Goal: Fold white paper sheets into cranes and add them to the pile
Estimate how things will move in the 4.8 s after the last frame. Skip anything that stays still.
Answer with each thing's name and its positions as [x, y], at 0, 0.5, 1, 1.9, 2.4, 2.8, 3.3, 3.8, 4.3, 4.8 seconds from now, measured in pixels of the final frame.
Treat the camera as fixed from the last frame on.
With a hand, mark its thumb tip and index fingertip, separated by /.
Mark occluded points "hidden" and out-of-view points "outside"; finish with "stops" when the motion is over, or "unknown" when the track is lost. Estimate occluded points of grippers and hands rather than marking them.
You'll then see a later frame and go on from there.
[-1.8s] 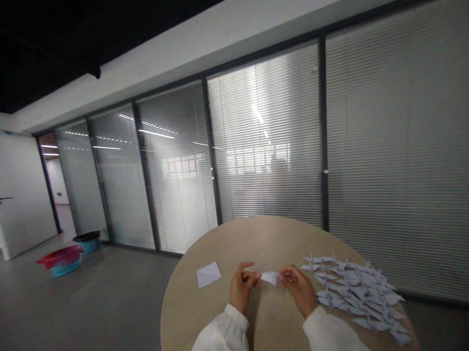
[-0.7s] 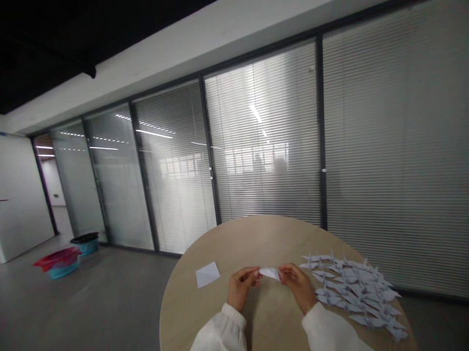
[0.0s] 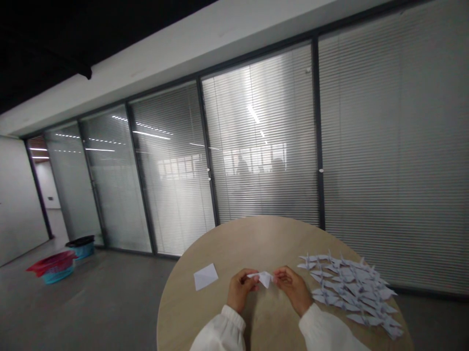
left hand: [259, 277]/[258, 275] [253, 272]/[253, 270] [248, 268]/[250, 265] [262, 282]/[255, 262] [259, 276]/[261, 271] [258, 278]/[258, 268] [257, 277]/[257, 270] [256, 275]/[257, 273] [254, 273]/[255, 272] [258, 278]/[258, 272]
right hand: [274, 278]/[275, 276] [275, 278]/[277, 276] [274, 280]/[278, 280] [277, 275]/[275, 265] [274, 278]/[270, 270] stops

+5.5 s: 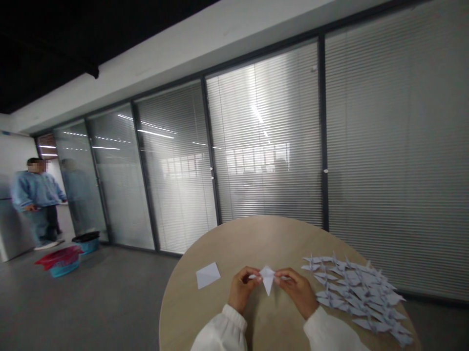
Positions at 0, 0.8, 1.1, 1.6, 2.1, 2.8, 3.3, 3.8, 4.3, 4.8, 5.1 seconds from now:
partly folded white paper crane: [267, 278] [270, 281] [268, 281] [268, 284] [268, 288] [267, 287] [263, 282] [262, 280] [263, 280] [264, 282] [267, 284]
left hand: [262, 279]/[260, 278] [265, 282]/[261, 275] [262, 280]/[260, 276] [262, 282]/[257, 273] [264, 285]/[259, 272] [261, 281]/[259, 278] [251, 273]/[254, 269] [250, 272]/[252, 269] [251, 271]/[254, 268] [253, 272]/[256, 269] [259, 277]/[259, 271]
right hand: [278, 280]/[276, 278] [278, 279]/[276, 280] [276, 283]/[274, 283] [276, 284]/[276, 289] [274, 292]/[273, 298] [274, 290]/[276, 300] [274, 292]/[272, 298] [273, 292]/[273, 299] [275, 290]/[274, 298] [272, 292]/[269, 291] [273, 290]/[270, 293]

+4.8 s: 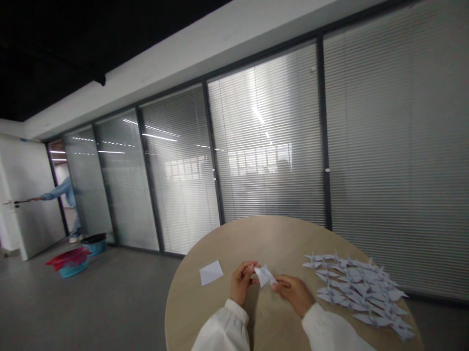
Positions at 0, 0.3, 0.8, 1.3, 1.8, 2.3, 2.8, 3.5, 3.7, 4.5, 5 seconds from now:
left hand: [254, 266]/[257, 264] [259, 271]/[260, 266] [263, 274]/[261, 272] [254, 267]/[252, 256] [270, 282]/[270, 277] [267, 280]/[266, 281] [267, 279]/[268, 282] [260, 271]/[265, 266] [258, 270]/[263, 265] [266, 281]/[266, 267] [263, 275]/[265, 266]
right hand: [273, 285]/[270, 285] [274, 284]/[271, 287] [274, 282]/[273, 290] [275, 280]/[275, 290] [276, 281]/[272, 285] [278, 276]/[274, 267] [280, 275]/[274, 269] [284, 270]/[278, 268] [286, 269]/[279, 267] [283, 272]/[277, 267] [279, 277]/[277, 271]

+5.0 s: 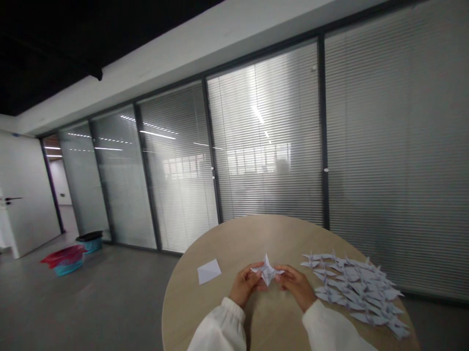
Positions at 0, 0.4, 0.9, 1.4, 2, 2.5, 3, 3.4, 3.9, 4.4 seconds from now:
partly folded white paper crane: [267, 272] [268, 269] [270, 280] [266, 281] [269, 274] [270, 279] [270, 281] [268, 284] stops
left hand: [261, 274]/[263, 265] [262, 275]/[262, 268] [264, 278]/[261, 264] [261, 274]/[260, 261] [267, 282]/[261, 261] [264, 277]/[265, 271] [264, 277]/[265, 275] [267, 278]/[268, 280] [274, 290]/[271, 283] [272, 290]/[268, 276]
right hand: [277, 276]/[275, 270] [280, 270]/[278, 278] [278, 275]/[276, 262] [274, 283]/[270, 273] [277, 276]/[274, 269] [275, 277]/[272, 273] [274, 278]/[271, 278] [271, 280]/[271, 283] stops

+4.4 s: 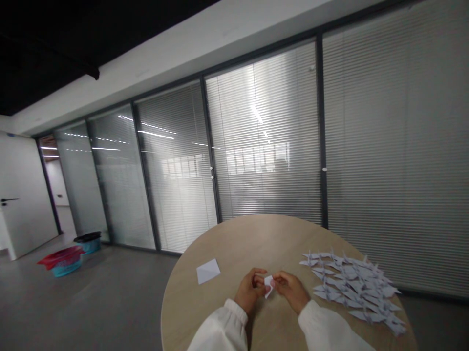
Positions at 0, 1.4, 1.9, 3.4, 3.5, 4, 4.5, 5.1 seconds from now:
partly folded white paper crane: [269, 285] [272, 284] [271, 284] [265, 293] [268, 295] [270, 284] stops
left hand: [271, 289]/[267, 275] [268, 279]/[269, 278] [267, 277]/[269, 279] [266, 280]/[266, 278] [267, 282]/[268, 275] [274, 290]/[272, 287] [269, 291]/[271, 295] [277, 294]/[277, 300]
right hand: [272, 281]/[272, 281] [274, 279]/[273, 284] [272, 280]/[274, 286] [267, 291]/[267, 298] [267, 291]/[267, 299] [271, 283]/[270, 292] [270, 283]/[270, 283] [271, 280]/[271, 285]

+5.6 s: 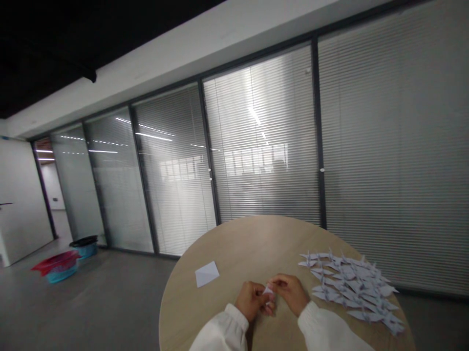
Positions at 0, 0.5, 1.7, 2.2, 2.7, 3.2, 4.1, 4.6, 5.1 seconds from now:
partly folded white paper crane: [268, 291] [269, 292] [269, 287] [264, 280] [264, 283] [265, 284] [269, 291] [265, 285] [267, 287]
left hand: [275, 294]/[274, 305] [275, 294]/[275, 306] [272, 289]/[274, 301] [259, 273]/[266, 281] [261, 276]/[269, 282] [263, 278]/[270, 283] [269, 286]/[272, 291] [267, 281]/[266, 288] [267, 282]/[268, 282]
right hand: [268, 283]/[268, 286] [269, 284]/[270, 288] [271, 279]/[270, 282] [267, 286]/[265, 282] [267, 294]/[264, 285] [267, 295]/[264, 286] [273, 276]/[270, 281] [270, 281]/[270, 281] [268, 285]/[271, 293]

